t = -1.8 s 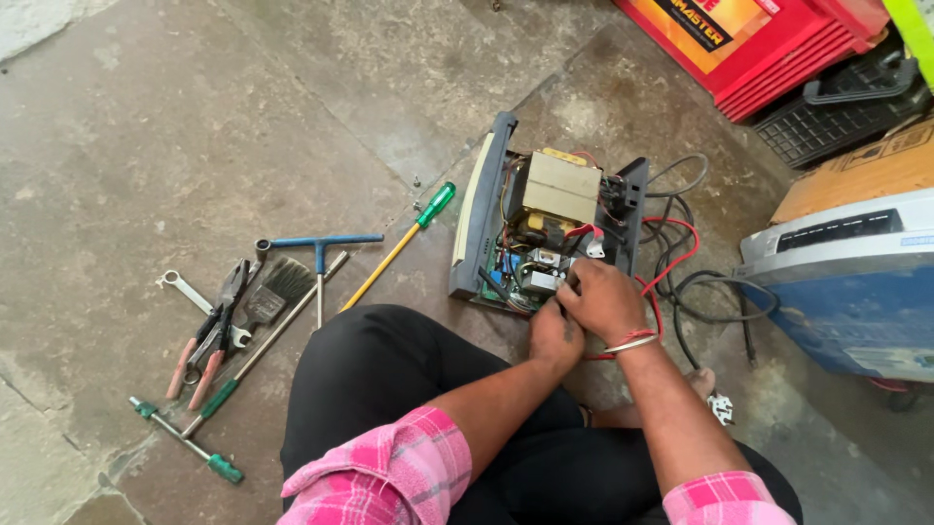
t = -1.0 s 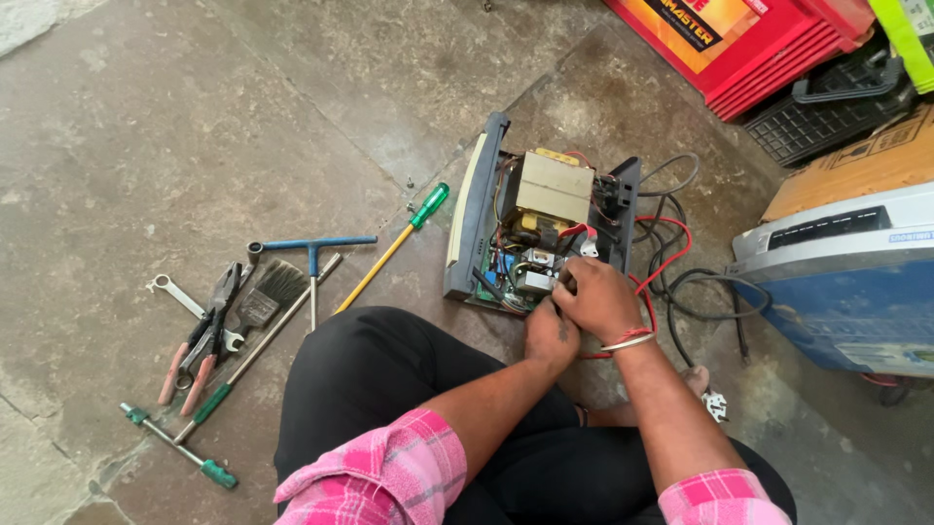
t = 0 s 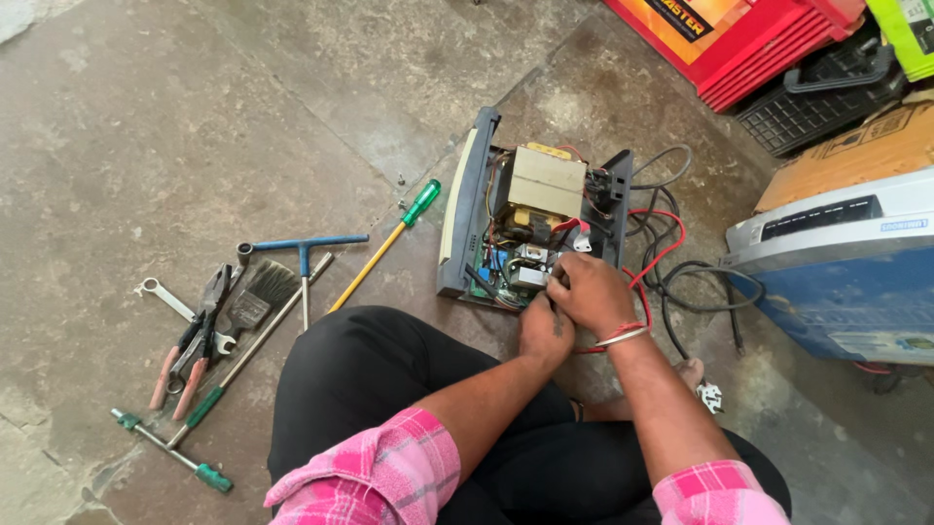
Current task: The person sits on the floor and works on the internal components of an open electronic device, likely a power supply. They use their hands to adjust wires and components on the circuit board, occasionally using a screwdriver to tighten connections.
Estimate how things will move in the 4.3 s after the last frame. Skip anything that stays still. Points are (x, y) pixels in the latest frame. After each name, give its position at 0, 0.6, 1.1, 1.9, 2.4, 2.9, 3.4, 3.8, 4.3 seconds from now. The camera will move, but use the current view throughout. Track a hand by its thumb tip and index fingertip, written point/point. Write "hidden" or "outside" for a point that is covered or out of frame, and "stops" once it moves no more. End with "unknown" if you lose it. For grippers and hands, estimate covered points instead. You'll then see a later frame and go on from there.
small metal bolt: (401, 181) (398, 179) (396, 177) (573, 214) (570, 231) (553, 255) (540, 254) stops
left hand: (562, 300)/(557, 299) (432, 171)/(427, 182) (399, 186)/(400, 171) (572, 210)/(569, 202) (561, 233)/(571, 223) (527, 245)/(545, 225) (527, 244)/(539, 234) stops
right hand: (548, 281)/(561, 276) (551, 280)/(565, 279) (551, 276)/(562, 275) (575, 226)/(560, 216) (578, 233)/(573, 229) (553, 267)/(556, 261) (544, 257)/(548, 252) stops

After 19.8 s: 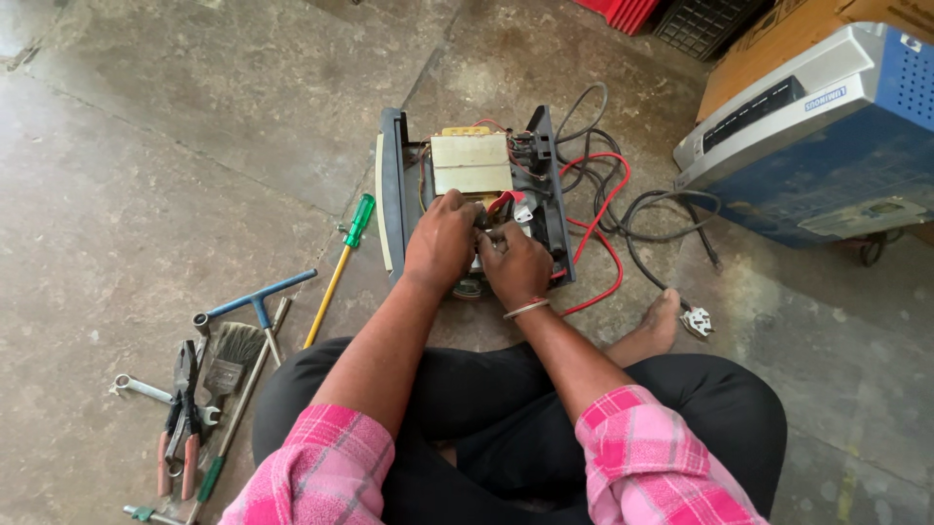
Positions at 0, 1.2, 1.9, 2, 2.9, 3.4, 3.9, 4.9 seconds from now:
small metal bolt: hidden hidden hidden hidden (565, 183) (542, 218) hidden hidden
left hand: (471, 229)/(480, 211) (322, 174)/(313, 156) (336, 196)/(326, 198) (359, 163)/(347, 160) (539, 200)/(527, 194) (529, 214)/(528, 208) (522, 212)/(523, 214) (517, 233)/(529, 219)
right hand: (481, 237)/(495, 234) (495, 229)/(504, 228) (611, 154)/(606, 158) (597, 160)/(594, 156) (570, 189)/(570, 175) (548, 225)/(551, 213) (538, 240)/(538, 224) (536, 236)/(540, 222)

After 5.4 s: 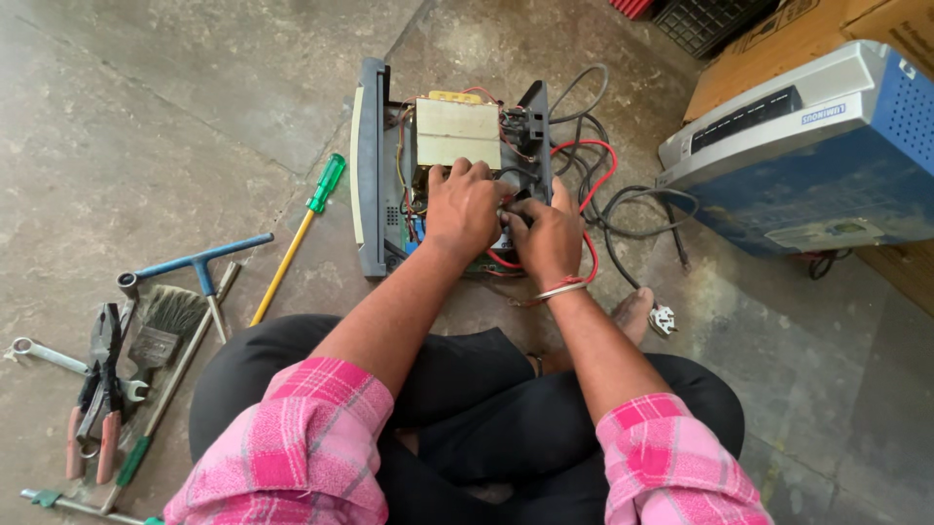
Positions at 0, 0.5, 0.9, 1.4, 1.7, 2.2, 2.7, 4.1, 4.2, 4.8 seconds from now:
left hand: (494, 216)/(508, 197) (499, 220)/(512, 191) (497, 220)/(514, 190) (498, 223)/(510, 190) (501, 220)/(510, 192) (497, 214)/(512, 188) (500, 218)/(513, 190) (484, 210)/(512, 186) (484, 210)/(512, 187) (520, 266)/(510, 268)
right hand: (506, 220)/(514, 208) (510, 219)/(521, 208) (510, 221)/(518, 212) (513, 221)/(514, 207) (511, 221)/(514, 211) (506, 216)/(522, 207) (506, 218)/(521, 205) (533, 197)/(534, 187) (545, 195)/(548, 182) (617, 214)/(617, 197)

